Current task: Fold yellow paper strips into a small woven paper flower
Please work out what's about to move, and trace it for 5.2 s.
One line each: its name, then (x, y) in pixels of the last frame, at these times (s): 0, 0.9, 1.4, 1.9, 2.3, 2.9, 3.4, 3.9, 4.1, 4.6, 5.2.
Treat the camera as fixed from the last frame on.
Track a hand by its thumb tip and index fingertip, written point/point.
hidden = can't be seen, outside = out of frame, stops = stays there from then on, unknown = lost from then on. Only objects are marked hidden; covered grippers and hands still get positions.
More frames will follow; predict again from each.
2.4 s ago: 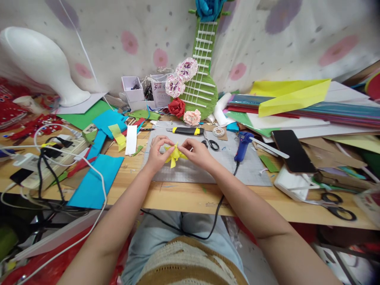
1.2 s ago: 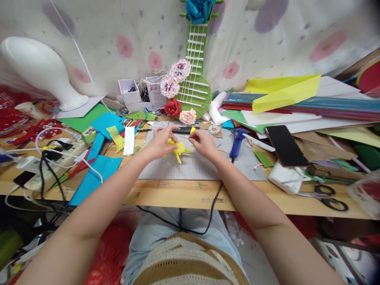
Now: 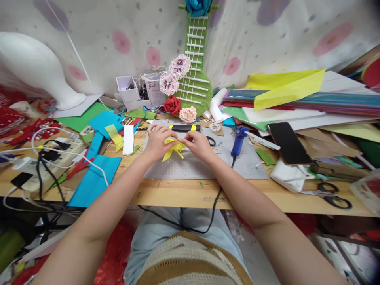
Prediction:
left hand: (177, 141)/(176, 139) (178, 145)/(175, 146) (177, 144)/(172, 148) (179, 146)/(174, 147) (178, 145)/(175, 146) (180, 144)/(174, 148) (179, 145)/(176, 146) (184, 150)/(176, 149) (183, 150)/(175, 149) (180, 151)/(182, 153) (177, 145)/(179, 144)
right hand: (179, 139)/(185, 143) (181, 144)/(179, 145) (183, 145)/(181, 146) (181, 147)/(181, 148) (182, 146)/(182, 147) (184, 147)/(183, 147) (190, 145)/(183, 146) (185, 147)/(183, 148) (188, 148)/(182, 146) (185, 147)/(184, 149) (186, 145)/(184, 146)

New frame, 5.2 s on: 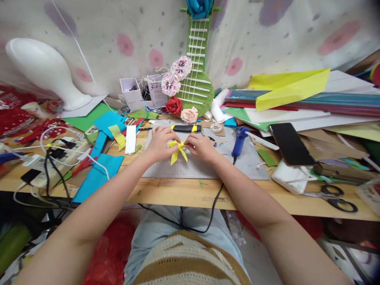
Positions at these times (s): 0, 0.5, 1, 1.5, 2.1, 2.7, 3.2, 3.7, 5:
yellow woven paper flower: (179, 147) (180, 148) (180, 149) (179, 147) (178, 147) (176, 148) (177, 148) (174, 144) (168, 140)
left hand: (178, 145)/(180, 144) (183, 147)/(178, 147) (180, 147)/(178, 147) (178, 146)/(176, 146) (175, 145)/(174, 146) (174, 139)/(169, 130) (176, 153)/(180, 140) (168, 147)/(174, 136) (172, 154)/(174, 148)

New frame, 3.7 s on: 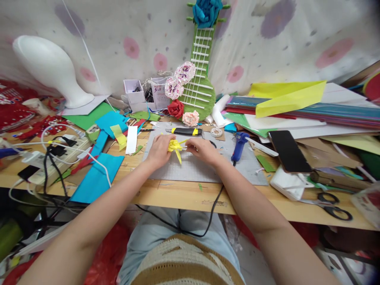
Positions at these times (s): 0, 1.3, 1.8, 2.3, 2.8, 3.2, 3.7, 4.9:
yellow woven paper flower: (175, 146) (169, 142) (169, 143) (168, 143) stops
left hand: (169, 149)/(175, 139) (173, 156)/(175, 150) (161, 151)/(164, 145) (158, 155)/(160, 144) (162, 160)/(172, 151) (163, 159)/(173, 153) (171, 157)/(173, 151) (168, 153)/(169, 147)
right hand: (189, 149)/(186, 147) (188, 143)/(186, 143) (184, 145)/(184, 144) (182, 148)/(182, 149) (175, 157)/(177, 159) (176, 158)/(175, 157) (173, 156)/(175, 157) (171, 153)/(178, 155)

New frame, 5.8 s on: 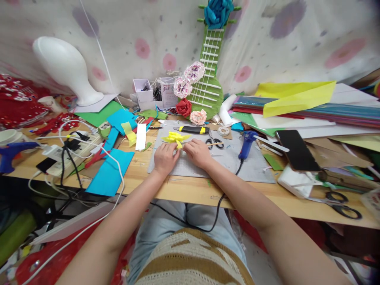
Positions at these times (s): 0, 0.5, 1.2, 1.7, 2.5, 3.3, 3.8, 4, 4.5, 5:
left hand: (180, 149)/(178, 147) (179, 153)/(180, 147) (181, 148)/(178, 139) (179, 148)/(180, 139) (190, 154)/(194, 144) (176, 149)/(178, 148) (176, 156)/(181, 152) (179, 156)/(182, 153) (177, 153)/(175, 143) (177, 150)/(178, 148)
right hand: (183, 148)/(186, 151) (183, 149)/(183, 152) (185, 147)/(184, 149) (188, 147)/(189, 148) (201, 148)/(206, 150) (189, 148)/(188, 150) (188, 150)/(186, 152) (185, 151)/(184, 152) (187, 149)/(185, 152) (188, 147)/(185, 149)

